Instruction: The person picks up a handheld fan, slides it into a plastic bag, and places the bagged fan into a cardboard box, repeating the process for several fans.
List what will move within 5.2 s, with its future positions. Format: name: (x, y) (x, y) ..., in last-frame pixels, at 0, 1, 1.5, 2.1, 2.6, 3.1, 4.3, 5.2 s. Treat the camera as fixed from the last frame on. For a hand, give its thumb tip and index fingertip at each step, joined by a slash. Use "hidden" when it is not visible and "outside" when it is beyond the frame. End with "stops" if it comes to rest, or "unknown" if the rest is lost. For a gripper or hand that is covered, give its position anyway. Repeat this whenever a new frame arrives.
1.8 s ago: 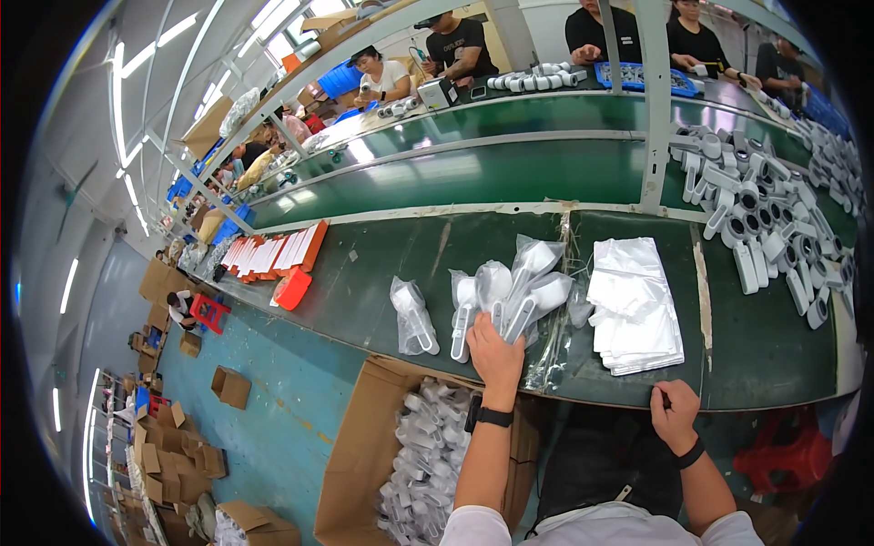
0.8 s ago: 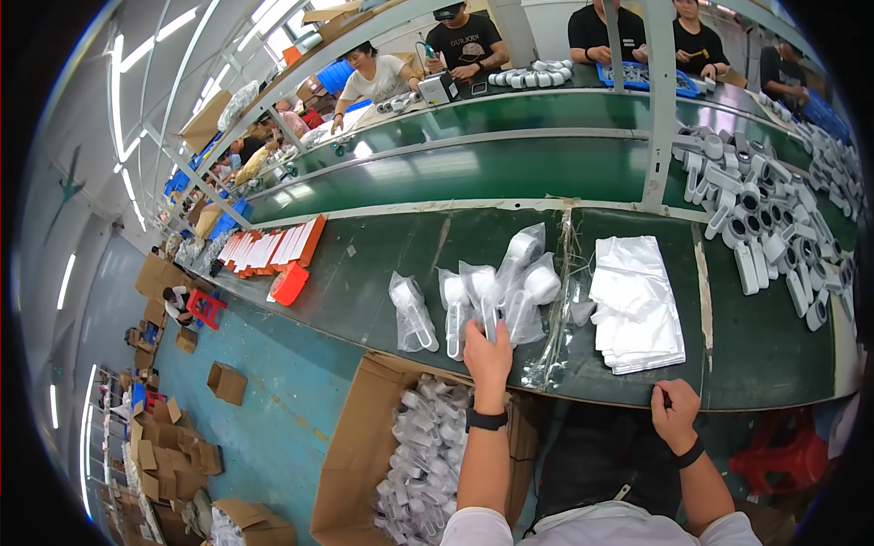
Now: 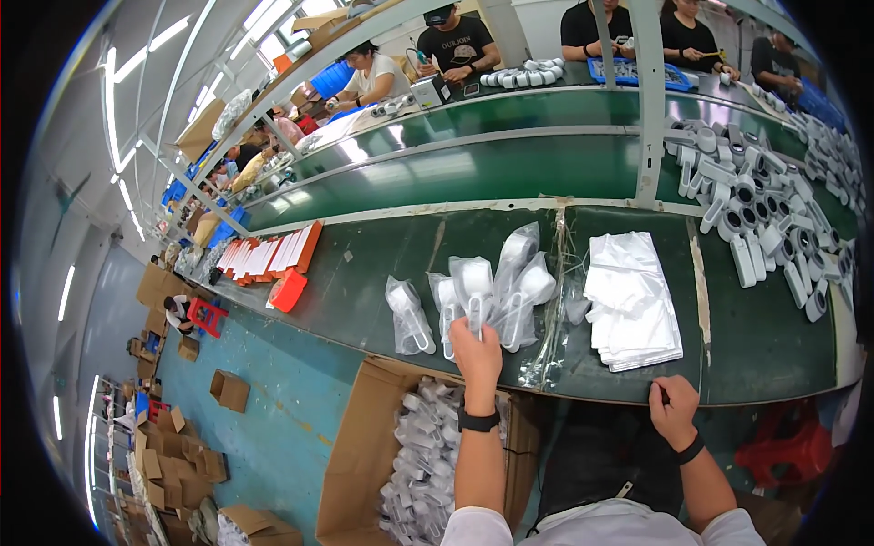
white handheld fan in a plastic bag: (474, 293) (477, 307) (474, 302) (468, 291) (484, 273) (482, 274) (487, 273) (485, 297)
white handheld fan in a plastic bag: (515, 255) (515, 255) (515, 255) (515, 255) (515, 255) (515, 255) (538, 261) (544, 282)
white handheld fan in a plastic bag: (526, 298) (526, 298) (526, 298) (526, 298) (526, 298) (526, 298) (536, 296) (546, 333)
left hand: (484, 326)/(467, 323) (485, 346)/(473, 331) (482, 348)/(472, 331) (486, 333)/(458, 322) (491, 302)/(472, 291) (530, 310)/(499, 287) (518, 312)/(494, 298) (516, 348)/(493, 331)

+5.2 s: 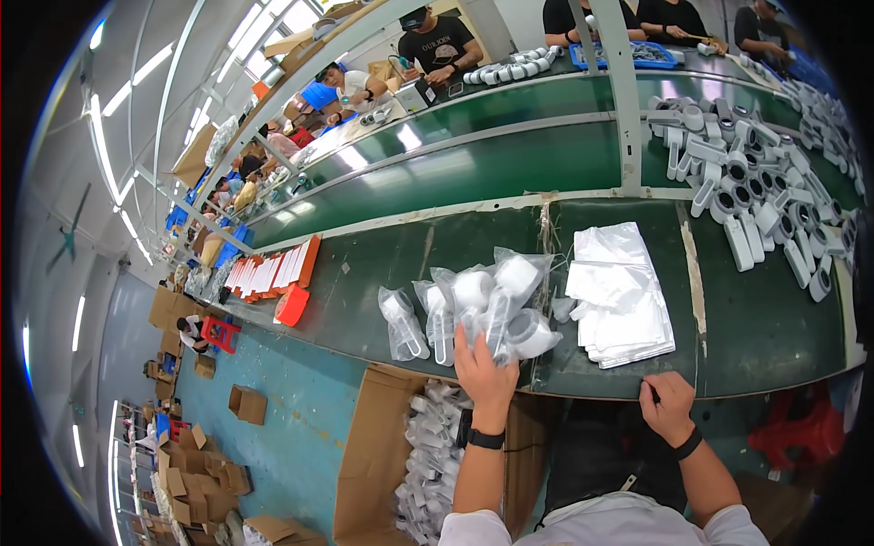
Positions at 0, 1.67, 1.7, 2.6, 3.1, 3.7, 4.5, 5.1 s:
white handheld fan in a plastic bag: (402, 325) (402, 325) (402, 325) (404, 306) (358, 407) (446, 416) hidden hidden
white handheld fan in a plastic bag: (438, 318) (438, 318) (438, 318) (424, 301) (375, 401) (462, 411) hidden hidden
left hand: (507, 349)/(482, 333) (444, 360)/(407, 347) (447, 345)/(409, 332) (434, 327)/(419, 333) (399, 426)/(383, 426) (474, 421)/(463, 428) (485, 354)/(480, 344) (521, 331)/(520, 327)

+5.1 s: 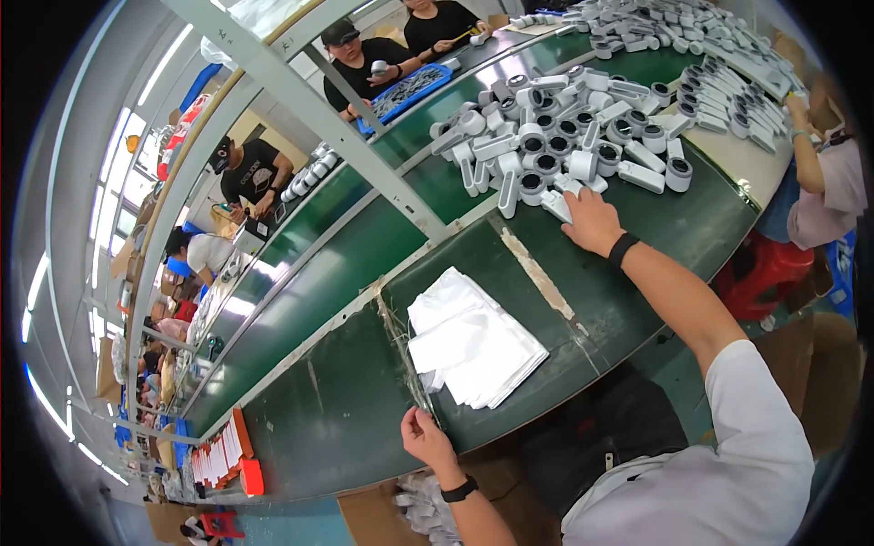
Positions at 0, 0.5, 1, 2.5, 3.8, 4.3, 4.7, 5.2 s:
white handheld fan: (548, 197) (556, 217) (552, 304) (565, 315) (512, 331) (531, 311) (542, 305) (563, 409)
clear plastic bag: hidden hidden hidden (462, 338) (470, 350) (488, 368) (494, 364) (504, 373)
left hand: (418, 411)/(417, 407) (435, 397)/(432, 392) (447, 348)/(448, 326) (494, 361)/(486, 360) (497, 367)/(494, 364) (468, 377)/(471, 367) (477, 375)/(473, 367) (482, 368)/(481, 362)
right hand: (567, 229)/(568, 196) (579, 224)/(577, 219) (574, 334)/(560, 301) (589, 348)/(567, 314) (515, 377)/(515, 341) (523, 360)/(527, 329) (533, 353)/(537, 320) (593, 419)/(558, 368)

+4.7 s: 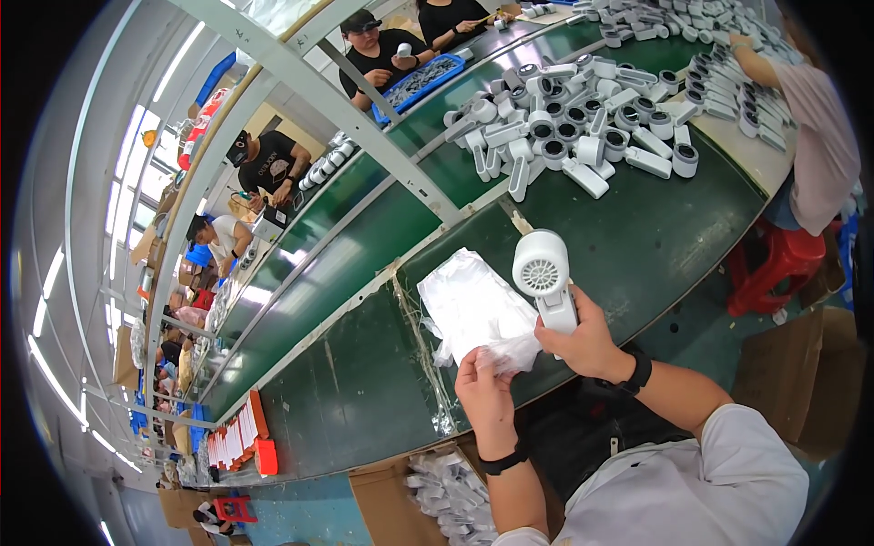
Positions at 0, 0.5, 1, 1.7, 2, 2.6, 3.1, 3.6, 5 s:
white handheld fan: (548, 283) (564, 383) (544, 361) (539, 364) (533, 344) (515, 339) (436, 374) (383, 389) (386, 393)
clear plastic bag: (503, 341) (509, 348) (497, 348) (509, 351) (512, 332) (515, 339) (436, 374) (383, 389) (386, 393)
white handheld fan: hidden hidden hidden hidden hidden hidden (598, 203) (595, 196) (553, 296)
left hand: (486, 351)/(482, 344) (489, 343)/(489, 337) (498, 355)/(498, 348) (505, 351)/(502, 339) (515, 351)/(514, 338) (534, 369)/(520, 345) (451, 399)/(446, 381) (405, 400)/(380, 406) (507, 348)/(514, 347)
right hand: (539, 329)/(543, 298) (594, 394)/(561, 344) (566, 372)/(538, 339) (555, 376)/(536, 337) (542, 364)/(530, 336) (529, 361)/(528, 317) (540, 370)/(533, 360) (585, 233)/(601, 196) (546, 341)/(546, 321)

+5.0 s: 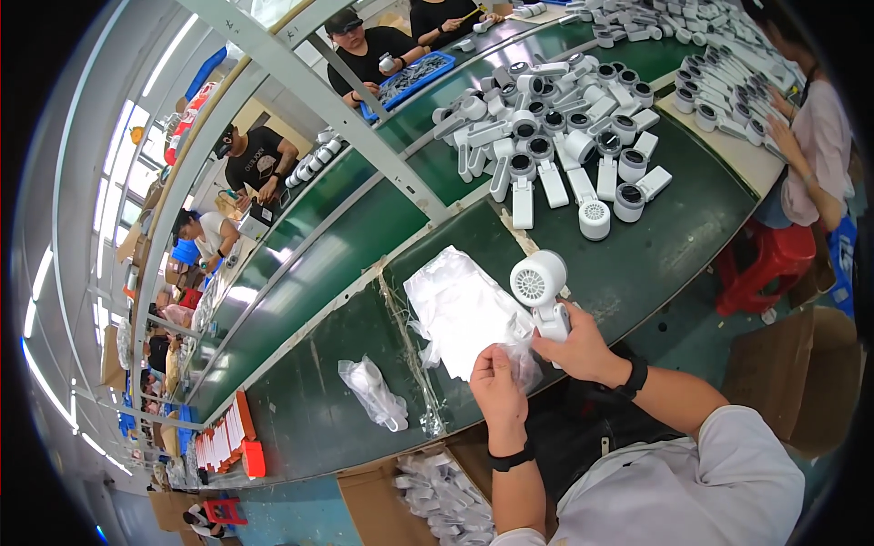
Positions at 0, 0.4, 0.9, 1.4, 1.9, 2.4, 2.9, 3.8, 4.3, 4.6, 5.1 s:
white handheld fan: (544, 295) (548, 277) (542, 294) (555, 295) (567, 295) (561, 382) (554, 323) (494, 355) (443, 375) (449, 362) (373, 415)
clear plastic bag: (516, 358) (531, 350) (521, 355) (534, 351) (527, 357) (529, 363) (522, 326) (504, 340) (440, 371) (451, 363) (381, 417)
left hand: (496, 347)/(503, 346) (508, 351)/(508, 347) (490, 352)/(489, 340) (515, 344)/(512, 334) (497, 348)/(497, 338) (526, 361)/(531, 352) (567, 356)/(566, 349) (510, 368)/(512, 348) (457, 391)/(457, 369) (468, 389)/(460, 366) (397, 429)/(381, 423)
right hand: (535, 340)/(535, 319) (544, 324)/(541, 297) (551, 334)/(548, 304) (557, 346)/(555, 310) (572, 341)/(567, 310) (594, 389)/(552, 357) (568, 335)/(559, 306) (567, 323)/(561, 320) (524, 392)/(525, 384) (498, 386)/(494, 381) (522, 424)/(528, 418)

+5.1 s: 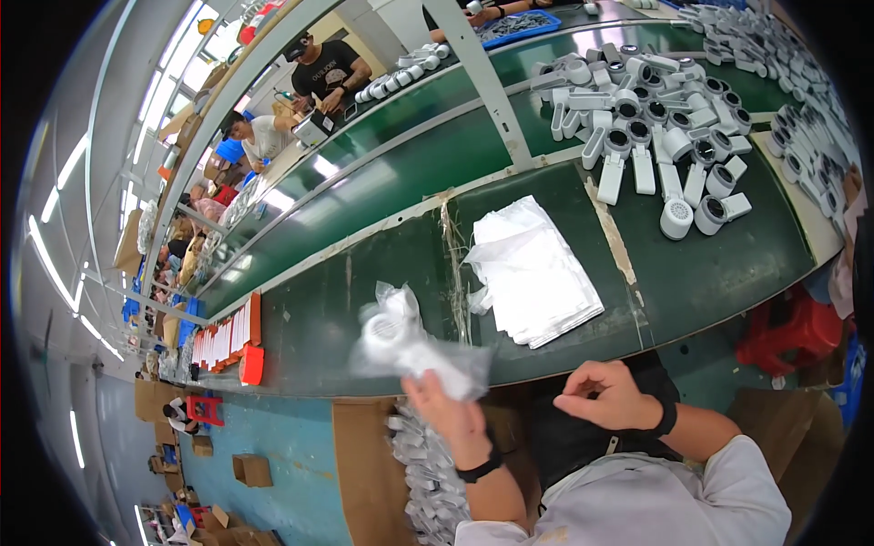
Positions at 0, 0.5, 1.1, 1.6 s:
white handheld fan: (407, 351) (382, 326) stops
clear plastic bag: (415, 355) (382, 326) stops
left hand: (423, 372)/(406, 361) (384, 348)/(369, 342) (379, 360)/(375, 360) (386, 351)/(383, 351)
right hand: (560, 400)/(567, 395) (633, 321)/(636, 321) (675, 467)/(676, 466) (668, 461)/(672, 455)

